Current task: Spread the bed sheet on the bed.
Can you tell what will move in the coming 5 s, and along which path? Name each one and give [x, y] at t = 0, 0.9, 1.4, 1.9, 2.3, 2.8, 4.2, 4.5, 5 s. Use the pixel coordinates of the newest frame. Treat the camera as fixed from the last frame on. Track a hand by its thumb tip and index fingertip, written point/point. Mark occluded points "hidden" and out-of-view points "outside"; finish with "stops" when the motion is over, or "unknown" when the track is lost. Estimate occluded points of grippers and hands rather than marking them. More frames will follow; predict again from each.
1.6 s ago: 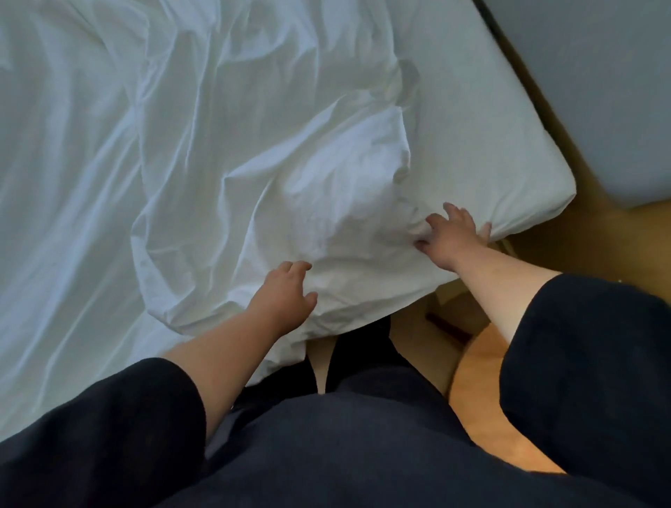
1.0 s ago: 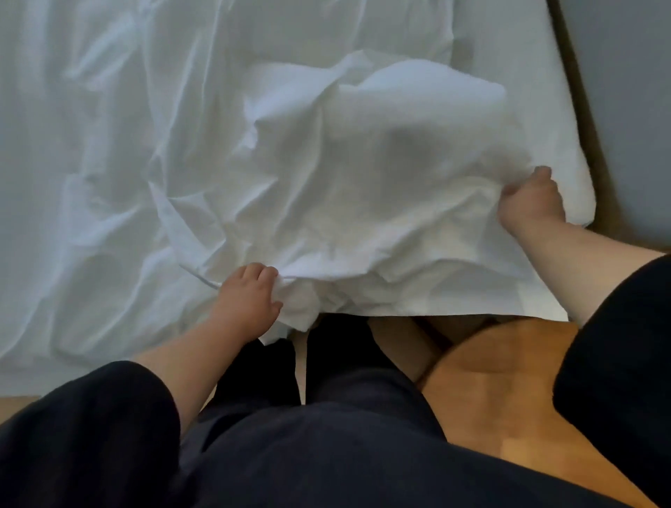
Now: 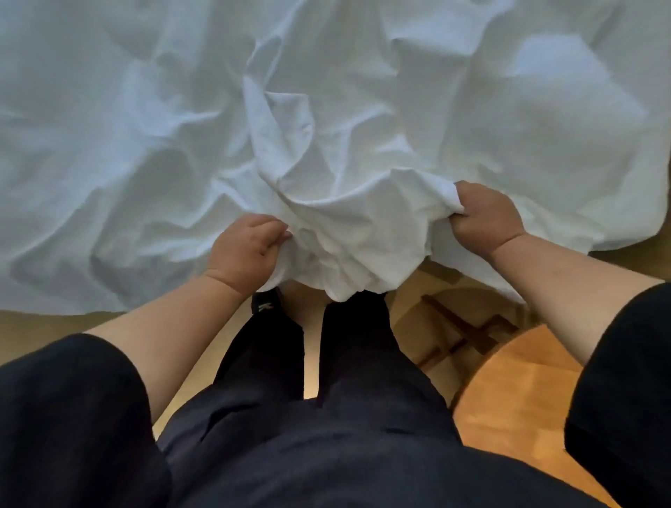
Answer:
white bed sheet: [325, 147] outside outside outside outside outside hidden hidden hidden
left hand: [282, 230]/[281, 233] [224, 279]/[177, 172] [106, 107]/[123, 119] outside [212, 215]/[185, 121] outside/[124, 39] outside outside outside
right hand: [456, 209]/[454, 206] outside unknown

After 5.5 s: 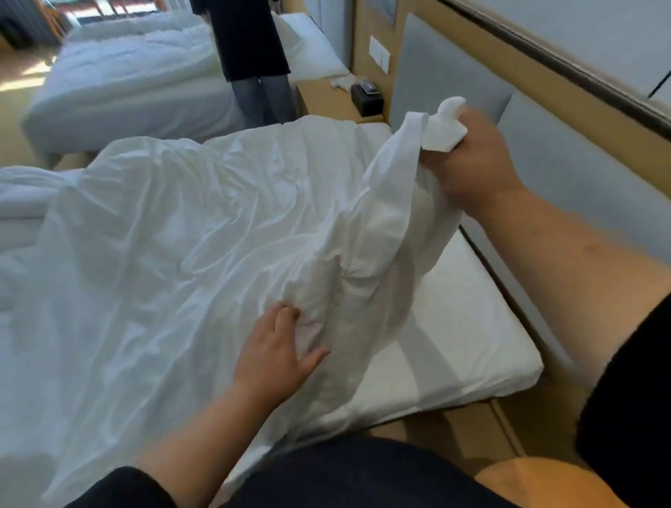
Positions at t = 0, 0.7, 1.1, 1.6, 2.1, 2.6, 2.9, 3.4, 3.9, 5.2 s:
white bed sheet: [215, 267] [177, 279] [201, 268] [185, 274] [174, 296] [137, 296] [101, 269] [98, 263] [116, 273] [69, 282]
left hand: [322, 343]/[294, 323] [190, 276]/[203, 297] [270, 266]/[255, 285] [315, 289]/[317, 296] [257, 357]/[245, 316] [174, 344]/[187, 343] [161, 312]/[173, 318] [159, 352]/[145, 333] [98, 326]/[96, 335] outside
right hand: [410, 131]/[433, 149] [410, 128]/[436, 147] [419, 116]/[439, 122] [393, 146]/[419, 85] [301, 278]/[316, 258] [298, 219]/[311, 197] [172, 325]/[148, 284] [161, 261]/[183, 241] [177, 256]/[188, 241] [182, 202]/[191, 195]

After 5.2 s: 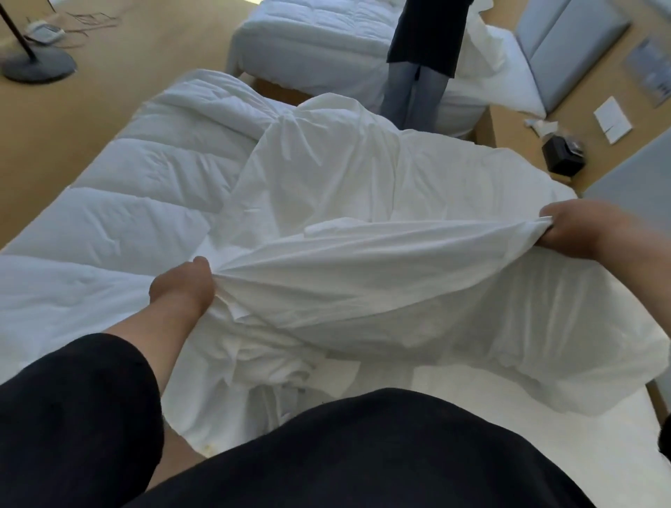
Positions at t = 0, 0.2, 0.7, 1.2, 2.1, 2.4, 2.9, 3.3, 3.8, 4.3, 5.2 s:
white bed sheet: [377, 257] [383, 251] [383, 243] [397, 235] [397, 234] [411, 231] [440, 242] [429, 246] [397, 251] [377, 251] [398, 249]
left hand: [192, 276]/[194, 279] [305, 295]/[289, 289] [292, 274]/[286, 282] [295, 175]/[292, 178] [431, 298]/[417, 250] [470, 306]/[455, 259] [492, 335]/[476, 324] [467, 333]/[460, 339] [337, 414]/[319, 343] [279, 338]/[286, 342] [400, 377]/[393, 345]
right hand: [522, 235]/[543, 236] [518, 231]/[538, 232] [538, 250]/[565, 254] [571, 296]/[585, 287] [556, 266]/[563, 269] [565, 292]/[580, 289] [543, 328]/[565, 303] [469, 369]/[464, 328] [477, 376]/[475, 368] [441, 382]/[431, 376] [450, 332]/[453, 368]

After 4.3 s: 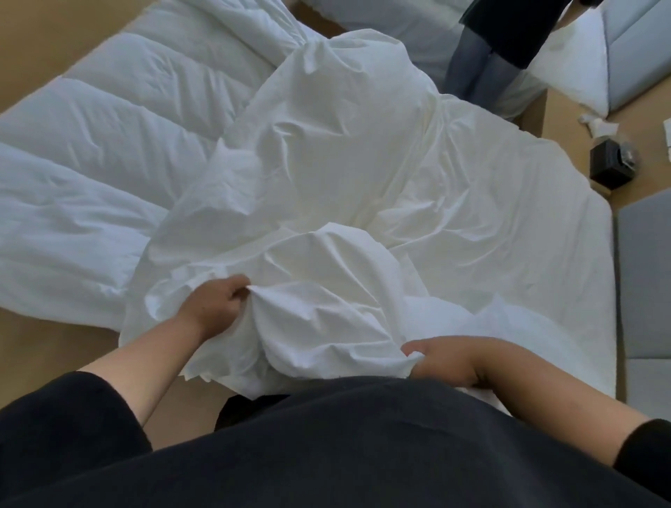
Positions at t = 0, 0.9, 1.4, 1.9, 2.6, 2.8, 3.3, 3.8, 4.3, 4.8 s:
white bed sheet: [372, 220] [396, 222] [402, 229] [423, 246] [412, 267] [415, 263] [416, 251] [402, 245] [371, 278] [301, 298]
left hand: [244, 290]/[251, 297] [361, 363]/[365, 326] [386, 388]/[394, 344] [384, 325]/[371, 325] [394, 342]/[394, 317] [392, 332]/[381, 323] [340, 331]/[330, 330] [272, 354]/[276, 330] [167, 406]/[162, 391] [143, 356]/[139, 333]
right hand: [403, 379]/[395, 368] [429, 327]/[422, 366] [433, 353]/[432, 367] [434, 292]/[437, 298] [445, 330]/[448, 326] [386, 404]/[393, 361] [367, 409]/[377, 369] [438, 339]/[439, 348] [336, 399]/[357, 360] [191, 393]/[212, 384]

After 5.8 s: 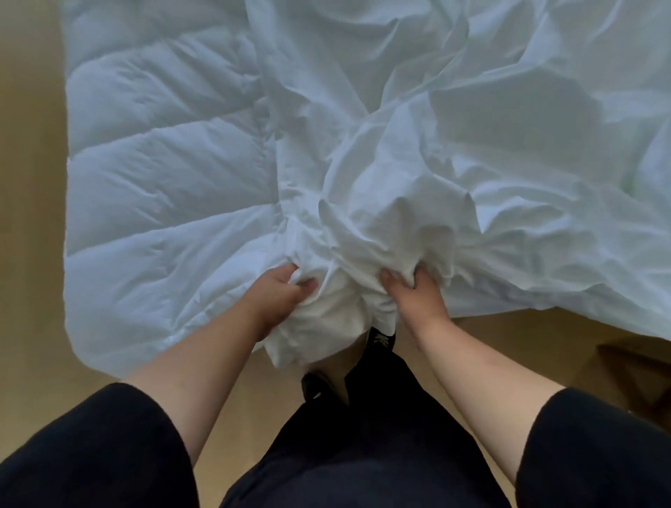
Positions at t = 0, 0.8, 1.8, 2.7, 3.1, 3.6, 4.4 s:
white bed sheet: [451, 162] [389, 76] [425, 120] [412, 98] [403, 90] [415, 79] [454, 80]
left hand: [321, 278]/[321, 275] [137, 166]/[147, 168] [308, 243]/[304, 204] [165, 170]/[161, 181] [298, 233]/[294, 205] [265, 166]/[271, 170] [431, 217]/[427, 177]
right hand: [384, 268]/[393, 266] [481, 152]/[477, 176] [444, 253]/[462, 218] [534, 148]/[561, 172] [490, 152]/[524, 183] [482, 131]/[524, 165] [525, 202]/[516, 229]

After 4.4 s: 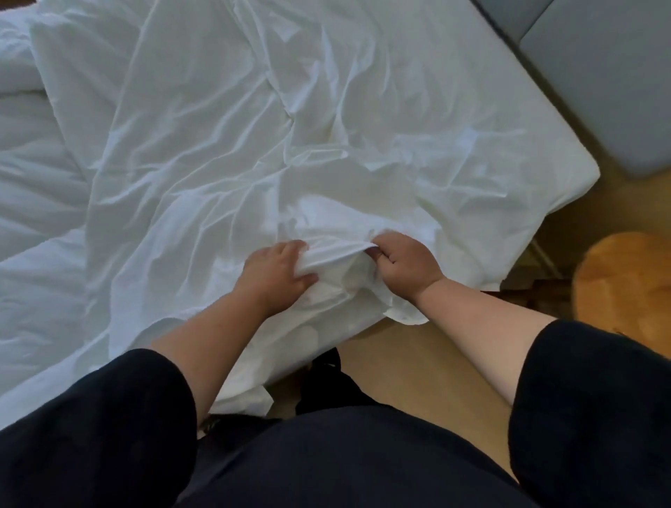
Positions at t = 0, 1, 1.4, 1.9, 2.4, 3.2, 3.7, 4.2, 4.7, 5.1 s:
white bed sheet: [294, 173] [346, 190] [328, 250] [265, 173] [265, 173] [463, 111] [513, 142] [544, 123] [483, 126] [425, 185]
left hand: [317, 274]/[303, 242] [317, 339]/[303, 334] [320, 420]/[306, 408] [400, 361]/[390, 351] [474, 244]/[460, 239] [519, 138]/[517, 134] [526, 119]/[521, 114] [572, 62]/[578, 44] [495, 172]/[484, 159] [420, 288]/[405, 270]
right hand: [372, 247]/[376, 264] [427, 282]/[420, 284] [424, 379]/[410, 374] [504, 331]/[484, 319] [573, 217]/[560, 214] [541, 180]/[536, 179] [580, 159]/[576, 161] [617, 118]/[627, 115] [552, 155]/[555, 143] [499, 269]/[489, 255]

